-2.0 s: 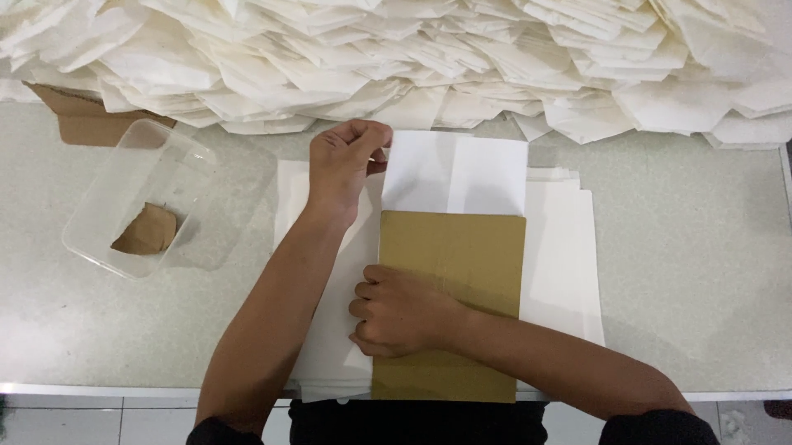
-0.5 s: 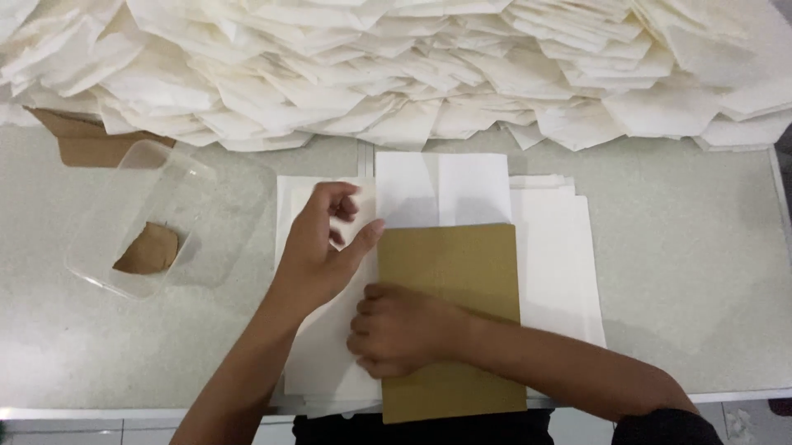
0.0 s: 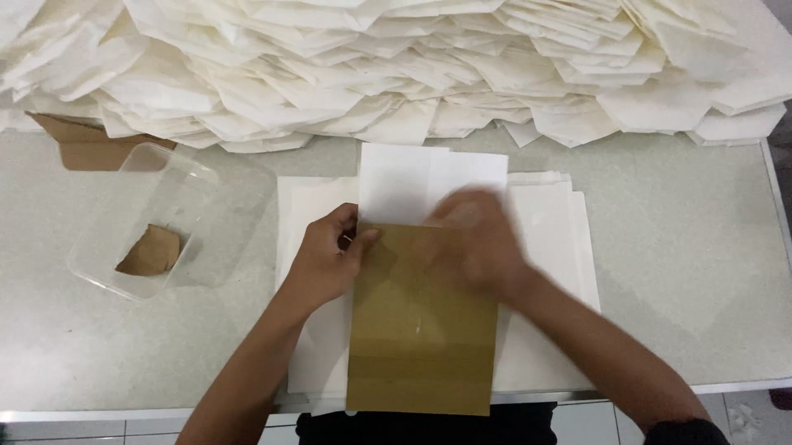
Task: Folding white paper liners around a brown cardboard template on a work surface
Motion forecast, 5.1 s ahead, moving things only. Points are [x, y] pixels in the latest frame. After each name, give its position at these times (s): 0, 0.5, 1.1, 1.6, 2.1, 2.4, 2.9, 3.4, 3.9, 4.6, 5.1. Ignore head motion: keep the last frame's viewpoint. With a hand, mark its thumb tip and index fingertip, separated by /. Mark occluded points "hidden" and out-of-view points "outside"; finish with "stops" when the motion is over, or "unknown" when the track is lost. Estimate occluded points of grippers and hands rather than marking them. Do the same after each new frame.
brown cardboard template: [424, 316] [425, 311] [427, 306] [426, 313] [424, 316] [425, 318] [429, 316] [427, 320] [428, 320] [432, 301] [429, 307]
white paper liner: [432, 187] [422, 178] [420, 177] [414, 187] [408, 194] [415, 193] stops
left hand: [370, 229]/[368, 232] [364, 226]/[360, 202] outside/[467, 388] [486, 335]/[492, 283] [477, 328]/[482, 282] [479, 332]/[484, 285] [488, 316]/[482, 272] [404, 243]/[382, 202] [413, 250]/[384, 196] [390, 214]/[389, 201] [403, 218]/[406, 207]
right hand: [430, 248]/[440, 219] [485, 201]/[501, 151] [481, 198]/[500, 157] [474, 204]/[491, 164] [468, 179]/[495, 128] [485, 128]/[507, 99] [458, 185]/[478, 175] [436, 227]/[449, 197] [446, 215]/[460, 191] [466, 202]/[461, 204] [454, 207]/[447, 207]

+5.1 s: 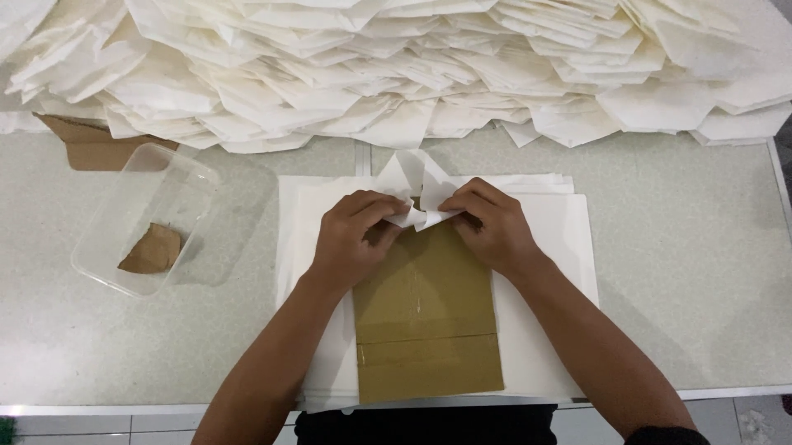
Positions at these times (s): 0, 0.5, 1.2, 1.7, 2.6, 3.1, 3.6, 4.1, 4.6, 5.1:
white paper liner: [418, 194] [417, 193] [415, 193] [414, 195] [411, 195] [413, 197] [410, 201] [409, 202] [412, 204] [415, 210]
left hand: [400, 219]/[403, 209] [395, 215]/[398, 220] [389, 216]/[399, 211] [395, 216]/[405, 219] [389, 219]/[407, 214] [392, 217]/[416, 216] [385, 223]/[401, 221] [385, 227]/[397, 230] [400, 249]/[397, 246] [413, 264]/[410, 262]
right hand: [452, 209]/[445, 209] [411, 224]/[420, 218] [417, 218]/[424, 229] [410, 225]/[421, 228] [407, 242]/[419, 213] [441, 220]/[432, 212] [449, 219]/[430, 216] [449, 222]/[431, 219] [439, 237]/[430, 233] [436, 241]/[429, 236]

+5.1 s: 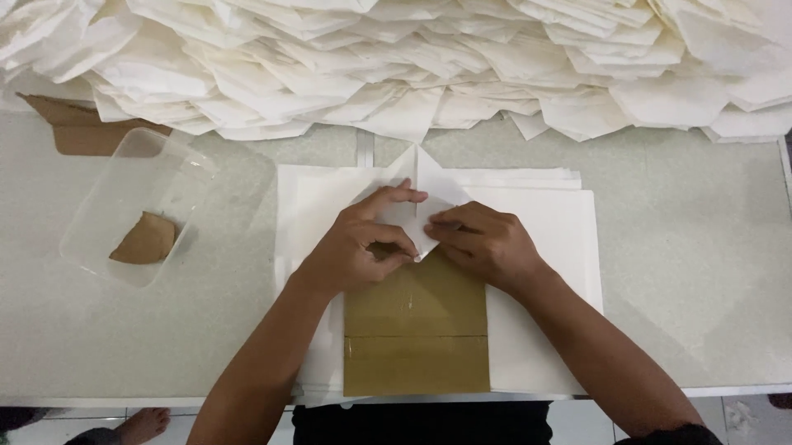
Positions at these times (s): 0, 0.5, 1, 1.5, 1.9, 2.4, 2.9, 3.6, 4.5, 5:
left hand: [416, 259]/[413, 257] [399, 256]/[402, 234] [388, 219]/[410, 201] [411, 205]/[423, 171] [430, 222]/[433, 173] [435, 251]/[446, 189] [439, 254]/[429, 167] [440, 257]/[428, 168] [432, 224]/[428, 168] [367, 205]/[378, 178]
right hand: [440, 236]/[433, 231] [421, 255]/[414, 245] [412, 264]/[406, 261] [419, 276]/[414, 268] [421, 304]/[404, 284] [449, 233]/[453, 228] [445, 194]/[440, 179] [469, 241]/[480, 209] [444, 234]/[449, 211] [419, 223]/[406, 214]

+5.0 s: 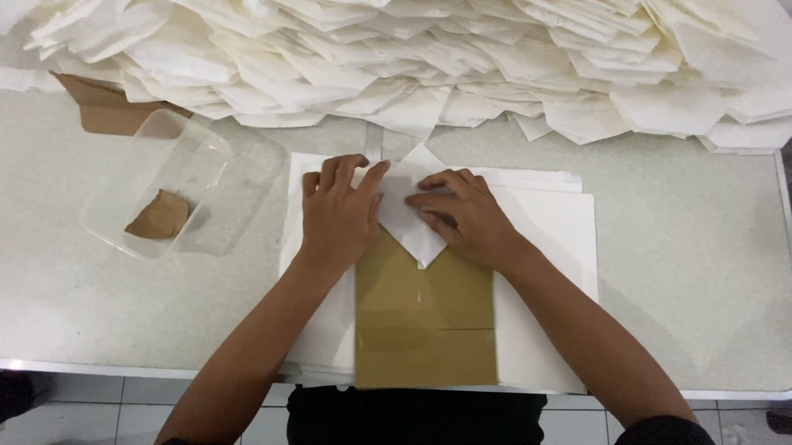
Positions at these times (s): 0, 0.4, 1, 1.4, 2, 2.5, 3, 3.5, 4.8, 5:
white paper liner: [418, 205] [423, 206] [425, 207] [427, 206] [434, 208] [434, 221] [432, 225] [427, 221] [430, 205] [429, 206]
left hand: [373, 194]/[385, 169] [419, 268]/[419, 229] [404, 186]/[398, 170] [404, 187]/[408, 177] [404, 183]/[424, 158] [407, 195]/[415, 190] [401, 198]/[413, 195] [398, 191]/[413, 185] [429, 224]/[412, 219] [427, 220]/[416, 214]
right hand: [422, 213]/[410, 204] [424, 216]/[423, 197] [428, 216]/[444, 185] [425, 215]/[438, 182] [455, 186]/[463, 178] [456, 194]/[456, 181] [440, 203]/[434, 202] [434, 268]/[430, 209] [440, 219]/[444, 213] [441, 218]/[445, 204]

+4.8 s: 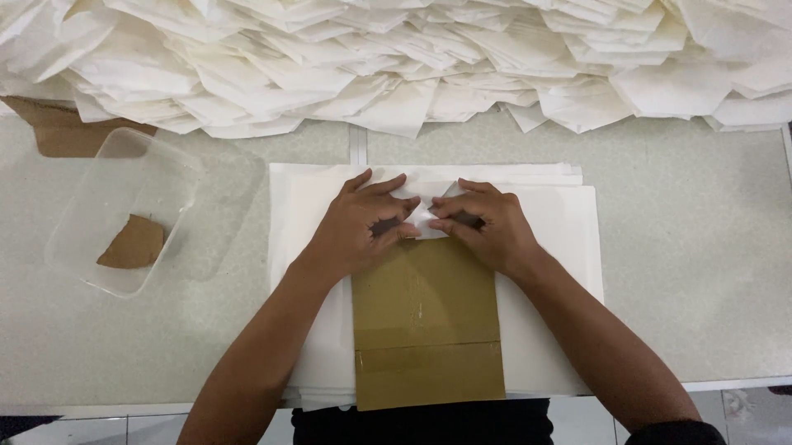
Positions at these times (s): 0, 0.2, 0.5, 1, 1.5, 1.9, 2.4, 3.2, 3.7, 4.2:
brown cardboard template: [426, 310] [425, 310] [426, 310] [428, 310] [425, 310] [428, 309] [429, 309] [429, 312] [426, 331] [423, 346]
white paper liner: [423, 211] [422, 212] [423, 210] [421, 201] [422, 194] [423, 195] [423, 195] [425, 195] [427, 209] [422, 228]
left hand: [423, 232]/[405, 227] [421, 228]/[409, 221] [421, 234]/[409, 220] [422, 220]/[417, 218] [400, 207]/[406, 194] [411, 213]/[409, 194] [411, 211]/[408, 181] [409, 198]/[410, 180] [404, 189]/[410, 186] [411, 215]/[403, 230]
right hand: [435, 224]/[439, 218] [436, 224]/[439, 209] [431, 219]/[432, 215] [443, 213]/[431, 206] [444, 204]/[446, 184] [443, 212]/[443, 185] [443, 212]/[443, 184] [462, 184]/[473, 171] [448, 182]/[461, 174] [445, 189]/[448, 168]

